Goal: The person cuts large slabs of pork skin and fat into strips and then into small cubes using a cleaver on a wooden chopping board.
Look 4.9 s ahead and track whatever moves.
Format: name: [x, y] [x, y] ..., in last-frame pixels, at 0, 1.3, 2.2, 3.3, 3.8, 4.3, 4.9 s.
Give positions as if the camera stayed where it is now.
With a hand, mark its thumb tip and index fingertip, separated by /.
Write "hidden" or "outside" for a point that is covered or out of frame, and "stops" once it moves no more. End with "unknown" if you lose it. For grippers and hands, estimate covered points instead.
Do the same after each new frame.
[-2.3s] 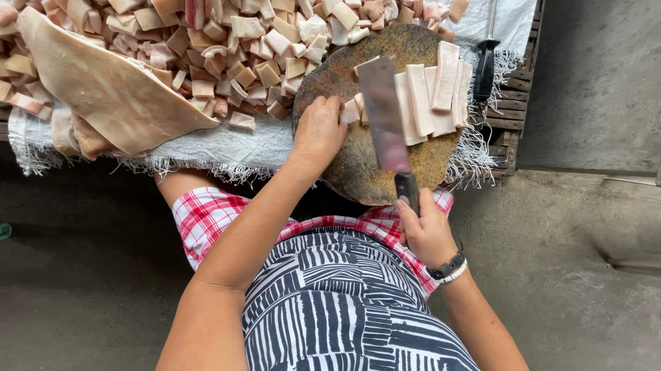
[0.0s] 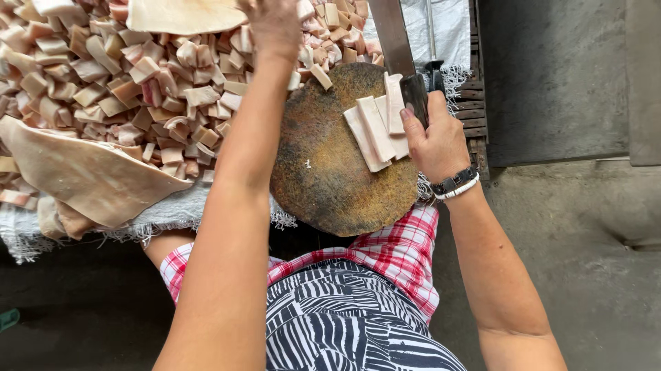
cleaver with black handle: [395, 41] [366, 140] [350, 157] [332, 167] [350, 154] [362, 140] [349, 169]
pork skin strip: [362, 142] [324, 162] [321, 163] [313, 170] [313, 172] [322, 166] [320, 168]
right hand: [404, 111]/[420, 107] [390, 226]/[401, 225] [372, 223]/[386, 223] [366, 234]/[382, 228] [372, 224]/[383, 226] [384, 226]/[395, 223] [383, 235]/[392, 235]

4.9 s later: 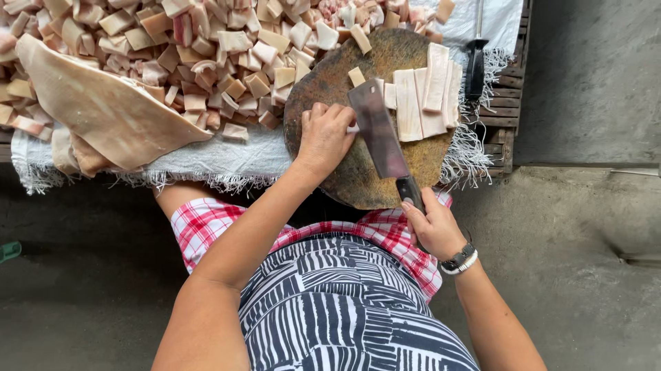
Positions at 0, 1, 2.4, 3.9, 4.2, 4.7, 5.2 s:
cleaver with black handle: [380, 134] [466, 44] [400, 113] [418, 72] [391, 124] [425, 78] [403, 117]
pork skin strip: [407, 105] [437, 103] [391, 115] [380, 112] [378, 111] [390, 115] [384, 109]
left hand: [353, 130]/[351, 117] [409, 100]/[406, 76] [338, 131]/[338, 109] [352, 134]/[341, 107] [351, 134]/[338, 108] [363, 137]/[355, 105] [354, 127]/[351, 103]
right hand: [406, 204]/[414, 205] [455, 128]/[461, 134] [416, 179]/[430, 177] [423, 174]/[436, 174] [411, 194]/[427, 191] [427, 182]/[438, 182] [416, 194]/[429, 193]

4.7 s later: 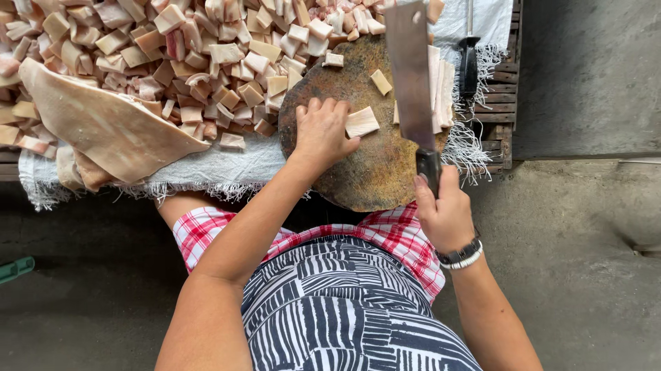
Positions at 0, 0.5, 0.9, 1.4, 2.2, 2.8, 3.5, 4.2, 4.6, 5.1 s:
cleaver with black handle: [412, 80] [395, 120] [404, 89] [368, 125] [487, 34] outside [532, 12] [476, 74] [420, 91] [424, 99]
pork skin strip: [434, 77] [434, 77] [434, 77] [434, 77] [434, 77] [434, 77] [434, 77] [394, 111] [362, 129] [356, 125]
left hand: [356, 141]/[346, 110] [347, 132]/[343, 108] [357, 141]/[344, 111] [344, 140]/[337, 114] [407, 87]/[411, 72] [378, 24]/[378, 10] [355, 10]/outside [386, 112]/[383, 100] [338, 139]/[333, 128] [336, 134]/[334, 126]
right hand: [420, 184]/[431, 184] [411, 195]/[425, 195] [414, 186]/[424, 186] [389, 198]/[405, 196] [469, 131]/[478, 128] [483, 70]/[494, 68] [509, 88]/[517, 92] [458, 172]/[463, 175] [424, 195]/[432, 194] [425, 193]/[435, 194]

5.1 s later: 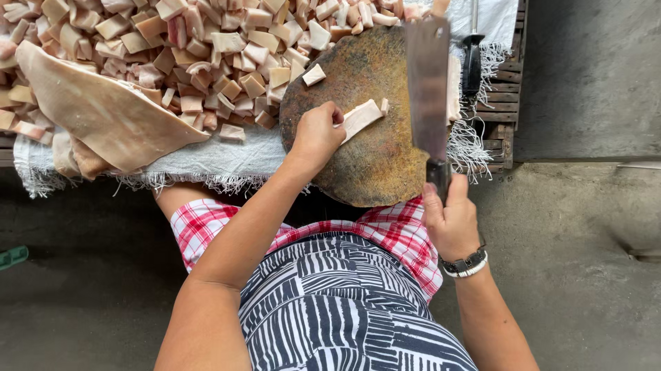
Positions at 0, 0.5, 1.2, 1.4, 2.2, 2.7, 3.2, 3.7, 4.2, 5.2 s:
cleaver with black handle: [428, 93] [399, 136] [387, 153] [396, 145] [406, 137] [426, 110] [402, 102] [366, 131] [442, 44] [408, 89]
pork skin strip: [357, 120] [345, 120] [350, 130] [343, 130] [346, 126] [353, 129] [352, 135] [346, 137] hidden hidden
pork skin strip: [434, 99] [434, 99] [434, 99] [434, 99] [434, 99] [434, 99] [434, 99] [434, 99] [434, 99] [377, 105]
left hand: [337, 128]/[335, 120] [326, 133]/[322, 123] [333, 136]/[331, 128] [323, 140]/[321, 131] [328, 134]/[325, 128] [337, 133]/[329, 124] [343, 136]/[331, 127] [344, 143]/[339, 133] [367, 91]/[380, 87] [349, 121]/[347, 104]
right hand: [426, 188]/[436, 190] [416, 205]/[429, 202] [409, 217]/[419, 212] [419, 216]/[420, 217] [412, 208]/[426, 204] [411, 206]/[424, 203] [414, 200]/[426, 197] [396, 199]/[411, 199] [453, 124]/[469, 117] [419, 168]/[432, 160]

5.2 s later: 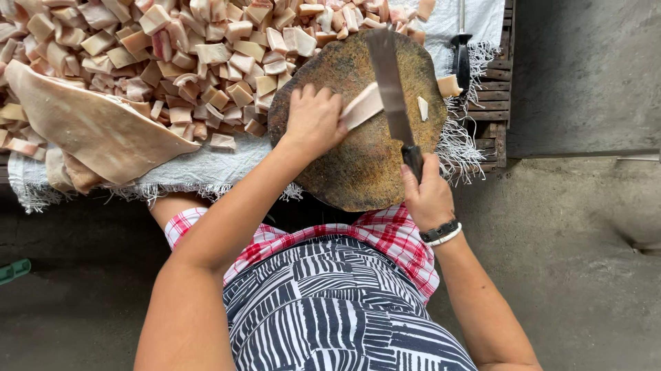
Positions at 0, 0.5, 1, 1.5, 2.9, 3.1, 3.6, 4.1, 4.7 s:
cleaver with black handle: [391, 91] [384, 79] [377, 115] [369, 124] [350, 122] [361, 136] [450, 60] [506, 10] [506, 20]
pork skin strip: [360, 107] [353, 116] [345, 112] [339, 124] [328, 125] [316, 113] hidden hidden hidden
pork skin strip: [448, 87] [448, 87] [448, 87] [448, 87] [448, 87] [448, 87] [448, 87] [448, 87] [490, 73]
left hand: [335, 125]/[333, 108] [340, 136]/[338, 107] [334, 137]/[326, 111] [336, 141]/[324, 116] [327, 141]/[319, 113] [316, 129]/[314, 99] [381, 124]/[390, 93] [435, 88]/[450, 75] [450, 103]/[454, 92]
right hand: [406, 168]/[418, 160] [403, 161]/[417, 152] [398, 182]/[415, 168] [390, 182]/[407, 178] [380, 191]/[397, 185] [388, 198]/[403, 194] [444, 147]/[456, 147] [492, 56]/[509, 58] [490, 87]/[503, 90]

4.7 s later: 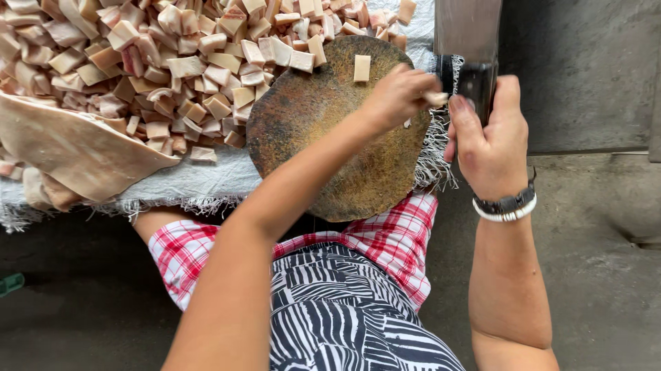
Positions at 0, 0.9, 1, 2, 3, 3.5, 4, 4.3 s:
cleaver with black handle: [468, 31] [364, 149] [378, 133] [359, 135] [375, 115] [339, 151] [380, 106] [448, 47]
pork skin strip: [435, 99] [327, 139] [328, 140] [324, 137] [318, 142] [316, 146] [321, 122] hidden
left hand: [426, 109]/[430, 98] [303, 160]/[304, 153] [304, 160]/[304, 153] [315, 157]/[310, 151] [314, 158]/[304, 141] [311, 153]/[305, 138] [337, 138]/[330, 115] [390, 153]/[404, 109]
right hand: [455, 100]/[469, 103] [386, 206]/[403, 199] [392, 207]/[407, 200] [378, 209]/[392, 205] [387, 214]/[399, 209] [367, 224]/[385, 217] [396, 197]/[409, 195] [435, 160]/[452, 160]

